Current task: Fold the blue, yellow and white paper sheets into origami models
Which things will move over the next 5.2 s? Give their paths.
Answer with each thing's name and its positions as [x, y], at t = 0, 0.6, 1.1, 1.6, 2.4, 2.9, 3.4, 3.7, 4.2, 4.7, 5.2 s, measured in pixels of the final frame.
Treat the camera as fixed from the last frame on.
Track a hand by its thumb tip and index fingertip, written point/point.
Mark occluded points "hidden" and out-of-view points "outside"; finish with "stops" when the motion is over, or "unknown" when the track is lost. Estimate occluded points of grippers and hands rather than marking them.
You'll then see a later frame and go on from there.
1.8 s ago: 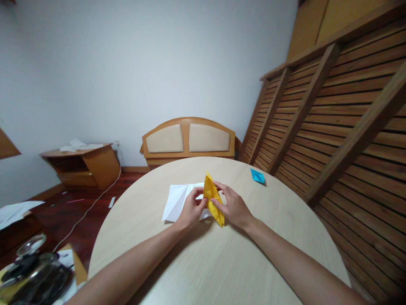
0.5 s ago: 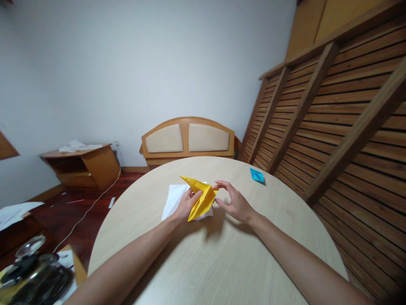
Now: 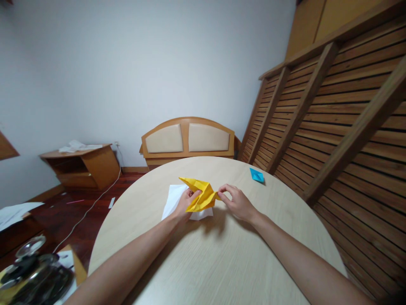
yellow paper sheet: [203, 194] [201, 193] [202, 188] [205, 189] [207, 187] [206, 186] [204, 188] [205, 186] [207, 179] [204, 198] [202, 193]
left hand: [203, 190]/[204, 191] [204, 193]/[204, 194] [204, 192]/[204, 189] [205, 194]/[205, 192] [200, 188]/[200, 186] [194, 183]/[194, 183] [194, 183]/[193, 184] [197, 193]/[198, 191] [189, 182]/[191, 184] [190, 184]/[191, 187] [188, 182]/[187, 173]
right hand: [218, 193]/[217, 196] [215, 200]/[214, 191] [217, 192]/[216, 190] [224, 187]/[222, 188] [230, 181]/[229, 181] [231, 186]/[223, 186] [221, 198]/[215, 185] [220, 195]/[217, 182] [221, 197]/[221, 175] [219, 193]/[216, 179] [220, 190]/[217, 175]

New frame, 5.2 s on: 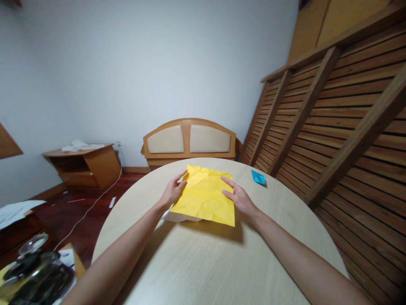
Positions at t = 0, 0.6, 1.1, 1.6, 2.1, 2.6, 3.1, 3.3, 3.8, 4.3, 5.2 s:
yellow paper sheet: [204, 195] [188, 200] [188, 201] [183, 198] stops
blue paper sheet: [259, 178] [259, 178] [260, 177] [252, 175] [206, 192] [208, 194] [208, 196] [208, 196] [210, 197] [211, 202] [216, 203]
left hand: [189, 183]/[189, 174] [175, 190]/[177, 188] [176, 186]/[171, 181] [195, 192]/[193, 186] [207, 190]/[205, 189] [209, 193]/[209, 193] [210, 196]/[211, 195] [211, 198]/[212, 195] [211, 199]/[212, 195] [208, 199]/[212, 204] [208, 203]/[212, 205]
right hand: [221, 192]/[219, 177] [257, 185]/[255, 178] [259, 189]/[261, 181] [256, 185]/[255, 177] [218, 195]/[213, 192] [218, 196]/[213, 195] [216, 198]/[212, 196] [215, 199]/[212, 197] [216, 199]/[213, 197] [216, 202]/[212, 201] [221, 190]/[218, 192]

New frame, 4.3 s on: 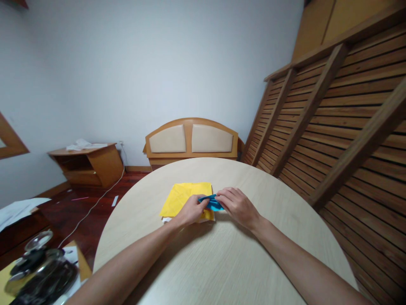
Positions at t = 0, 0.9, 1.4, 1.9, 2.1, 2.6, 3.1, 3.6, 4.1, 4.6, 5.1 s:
blue paper sheet: [214, 202] [218, 204] [213, 198] [213, 195] [213, 195] [213, 194] [210, 196] [208, 197] [211, 200] stops
left hand: [210, 199]/[214, 204] [210, 204]/[214, 205] [208, 198]/[209, 202] [207, 199]/[211, 200] [210, 198]/[212, 193] [203, 188]/[209, 198] [202, 187]/[205, 193] [206, 202]/[207, 194] [206, 203]/[203, 185] [208, 200]/[205, 184] [204, 188]/[205, 188]
right hand: [218, 202]/[214, 201] [224, 191]/[220, 192] [222, 200]/[216, 199] [213, 203]/[215, 202] [215, 201]/[215, 202] [220, 195]/[219, 195] [214, 217]/[206, 205] [214, 214]/[209, 207] [221, 198]/[221, 182] [215, 212]/[215, 204] [220, 205]/[221, 202]

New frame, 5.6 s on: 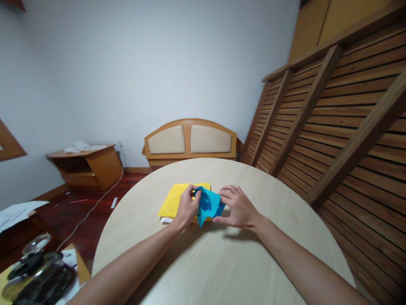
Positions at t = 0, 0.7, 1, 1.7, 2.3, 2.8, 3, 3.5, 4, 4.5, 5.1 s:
blue paper sheet: [209, 203] [216, 202] [223, 208] [204, 191] [206, 186] [214, 180] stops
left hand: [201, 190]/[201, 192] [210, 201]/[209, 191] [211, 199]/[211, 198] [191, 187]/[193, 188] [195, 190]/[194, 189] [204, 195]/[202, 179] [203, 196]/[203, 182] [199, 192]/[202, 191] [198, 191]/[201, 189] [200, 196]/[205, 193] [205, 194]/[204, 185]
right hand: [213, 221]/[216, 204] [223, 191]/[222, 191] [227, 184]/[225, 183] [210, 208]/[213, 209] [218, 202]/[215, 204] [224, 192]/[223, 192] [224, 192]/[223, 193] [222, 197]/[224, 196] [220, 200]/[221, 201] [224, 197]/[221, 198] [228, 195]/[226, 202]

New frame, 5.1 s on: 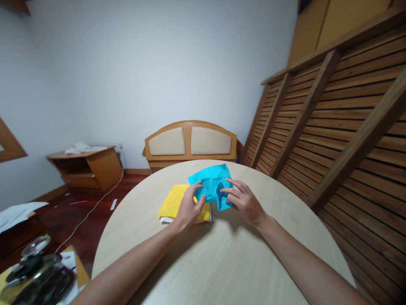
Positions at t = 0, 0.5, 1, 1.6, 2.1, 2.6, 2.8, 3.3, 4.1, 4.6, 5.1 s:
blue paper sheet: [212, 184] [208, 200] [207, 193] [206, 189] [210, 192] [210, 195] [211, 197] [218, 200] [217, 211] [218, 208] [219, 212]
left hand: [206, 195]/[205, 187] [203, 191]/[200, 193] [197, 186]/[197, 187] [194, 184]/[191, 187] [197, 186]/[201, 182] [202, 186]/[204, 187] [204, 188]/[205, 190] [204, 190]/[202, 190] [202, 193]/[202, 196] [202, 195]/[204, 192] [204, 193]/[207, 198]
right hand: [228, 197]/[226, 204] [226, 203]/[226, 209] [223, 208]/[223, 200] [226, 200]/[225, 191] [225, 188]/[229, 174] [230, 194]/[221, 181] [226, 194]/[219, 180] [224, 191]/[220, 180] [221, 196]/[220, 195] [223, 189]/[218, 194] [221, 200]/[220, 199]

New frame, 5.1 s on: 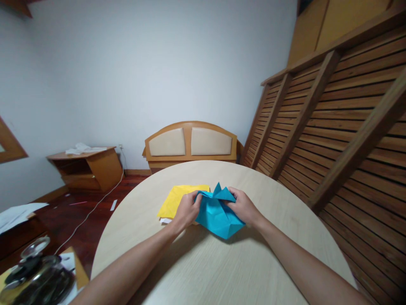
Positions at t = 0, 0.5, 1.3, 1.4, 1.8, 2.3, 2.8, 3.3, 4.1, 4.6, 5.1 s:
yellow paper sheet: [177, 200] [177, 200] [177, 200] [177, 200] [177, 200] [177, 200] [167, 185] [121, 203] [163, 176] stops
blue paper sheet: [219, 213] [220, 216] [218, 199] [217, 198] [207, 194] [187, 206] [181, 200] [144, 190] stops
white paper sheet: [166, 221] [166, 221] [166, 221] [166, 221] [166, 221] [160, 217] [157, 215] [116, 203] stops
left hand: [204, 194]/[207, 199] [205, 202]/[211, 202] [199, 188]/[198, 196] [196, 186]/[197, 194] [184, 179]/[185, 185] [174, 192]/[172, 188] [200, 204]/[196, 193] [164, 192]/[160, 185] [209, 206]/[210, 198] stops
right hand: [221, 201]/[220, 200] [224, 205]/[219, 205] [231, 182]/[229, 181] [231, 182]/[230, 181] [227, 176]/[229, 174] [206, 199]/[207, 187] [218, 205]/[216, 199] [219, 205]/[216, 200] [215, 205]/[214, 195] unknown

